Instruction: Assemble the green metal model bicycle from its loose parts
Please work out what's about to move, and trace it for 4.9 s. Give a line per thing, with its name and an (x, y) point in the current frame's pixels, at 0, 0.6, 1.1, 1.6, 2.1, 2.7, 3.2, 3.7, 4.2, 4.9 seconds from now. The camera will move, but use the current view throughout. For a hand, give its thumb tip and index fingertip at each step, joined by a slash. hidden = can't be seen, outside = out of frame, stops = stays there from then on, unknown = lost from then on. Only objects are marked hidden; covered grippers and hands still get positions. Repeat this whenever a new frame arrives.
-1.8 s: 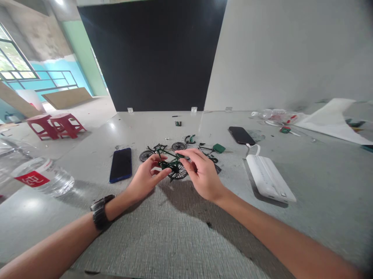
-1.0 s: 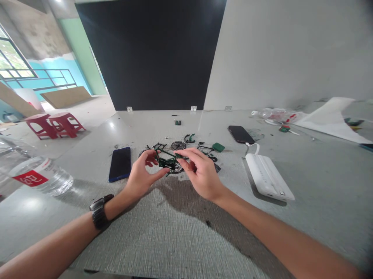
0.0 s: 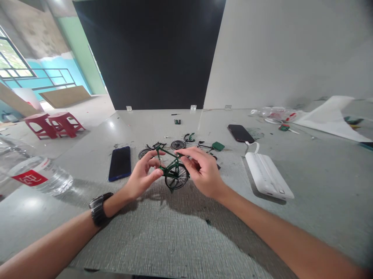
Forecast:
green model bicycle frame with rear wheel: (171, 168) (172, 162) (173, 166) (168, 162) (167, 166) (175, 182) (176, 181) (157, 158) (159, 159) (165, 162)
left hand: (165, 168)/(164, 155) (167, 169)/(162, 152) (163, 167)/(166, 152) (166, 168)/(162, 155) (169, 173)/(163, 161) (163, 183)/(178, 169) (172, 184)/(173, 172) (163, 159)/(154, 149) (163, 159)/(156, 157) (166, 165)/(159, 155)
right hand: (182, 157)/(175, 153) (184, 154)/(179, 151) (185, 154)/(178, 151) (183, 158)/(175, 155) (178, 162)/(173, 156) (183, 163)/(173, 162) (180, 168)/(173, 162) (199, 139)/(196, 142) (189, 154)/(187, 158) (171, 176)/(173, 162)

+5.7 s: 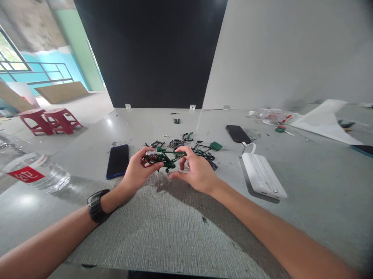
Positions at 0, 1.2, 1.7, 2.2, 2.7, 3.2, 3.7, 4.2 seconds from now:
left hand: (165, 163)/(156, 154) (164, 164)/(157, 156) (165, 164)/(160, 156) (159, 156)/(159, 153) stops
right hand: (169, 173)/(175, 154) (182, 156)/(185, 146) (186, 151)/(187, 147) (190, 147)/(189, 146) (194, 151)/(188, 146) (195, 152)/(191, 149) (190, 156)/(186, 156) (194, 156)/(195, 158)

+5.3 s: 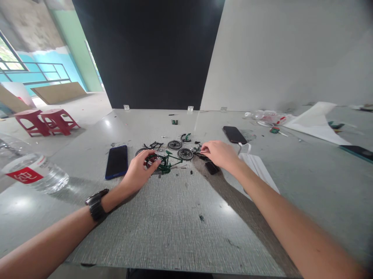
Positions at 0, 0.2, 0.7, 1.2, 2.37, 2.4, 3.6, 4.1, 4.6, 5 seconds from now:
green front fork: (200, 153) (199, 153) (166, 170) (173, 173) (174, 171) (174, 171) (165, 168) stops
curved green mudguard: (182, 136) (182, 136) (182, 136) (182, 136) (180, 149) (178, 152) (174, 161) (171, 168) (170, 169) (172, 177)
small thin screwdriver: hidden hidden (179, 184) hidden hidden hidden hidden (189, 182) (195, 180) (199, 175)
left hand: (159, 160)/(157, 154) (156, 156)/(156, 153) (163, 168)/(163, 170) (166, 173)/(167, 174) (164, 170)/(166, 170) (165, 170)/(166, 170) (160, 166)/(159, 166) (163, 167)/(164, 161) (163, 169)/(167, 165) (164, 172)/(170, 168)
right hand: (202, 152)/(203, 153) (200, 147)/(199, 148) (169, 175)/(166, 172) (191, 130)/(191, 134) (181, 148)/(180, 147) (181, 151)/(180, 150) (180, 164)/(180, 159) (174, 174)/(175, 172) (173, 176)/(176, 173) (175, 172)/(175, 163)

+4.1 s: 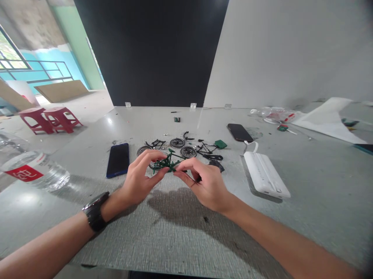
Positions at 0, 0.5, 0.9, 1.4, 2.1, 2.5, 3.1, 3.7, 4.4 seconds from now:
green front fork: (170, 167) (169, 168) (169, 170) (171, 177) (170, 177) (174, 174) (170, 178) (173, 180) (175, 180)
curved green mudguard: (174, 167) (173, 168) (175, 177) (175, 186) (174, 185) (175, 176) (171, 179) (173, 181) (175, 181)
small thin screwdriver: (194, 183) (200, 181) (204, 176) hidden hidden hidden (194, 186) (196, 188) (205, 177)
left hand: (166, 166)/(167, 159) (165, 168)/(170, 164) (166, 171)/(173, 168) (167, 175)/(176, 175) (169, 175)/(167, 164) (174, 177)/(169, 170) (169, 168)/(172, 168) (174, 172)/(173, 174) (174, 173)/(174, 177)
right hand: (178, 174)/(178, 172) (177, 176)/(180, 173) (178, 172)/(179, 162) (175, 178)/(168, 173) (174, 179)/(169, 175) (180, 176)/(172, 171) (170, 186)/(173, 176) (177, 178)/(175, 176) (185, 171)/(180, 165)

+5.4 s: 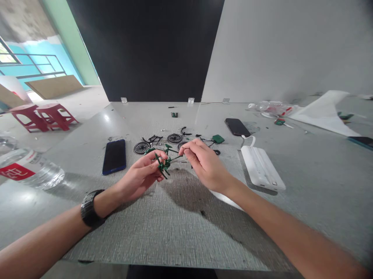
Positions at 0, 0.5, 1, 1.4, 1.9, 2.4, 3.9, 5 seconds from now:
curved green mudguard: (166, 165) (167, 170) (166, 168) (165, 166) (163, 169) (166, 172) (168, 175) (168, 176)
left hand: (163, 161)/(167, 158) (167, 164)/(165, 164) (164, 163)/(160, 162) (162, 161)/(157, 159) (162, 165)/(157, 161) (165, 167)/(158, 164) (167, 169)/(161, 169) (167, 169)/(161, 169)
right hand: (185, 152)/(179, 156) (189, 149)/(185, 154) (195, 145)/(189, 148) (196, 147)/(190, 148) (204, 142)/(197, 143) (215, 139)/(208, 141) (210, 145)/(197, 146) (206, 144)/(200, 147)

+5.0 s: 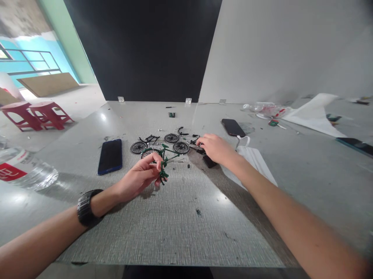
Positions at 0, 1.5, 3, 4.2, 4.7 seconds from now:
right hand: (203, 143)/(197, 147) (200, 146)/(191, 147) (199, 147)/(190, 150) (200, 144)/(193, 146) (201, 147)/(191, 149)

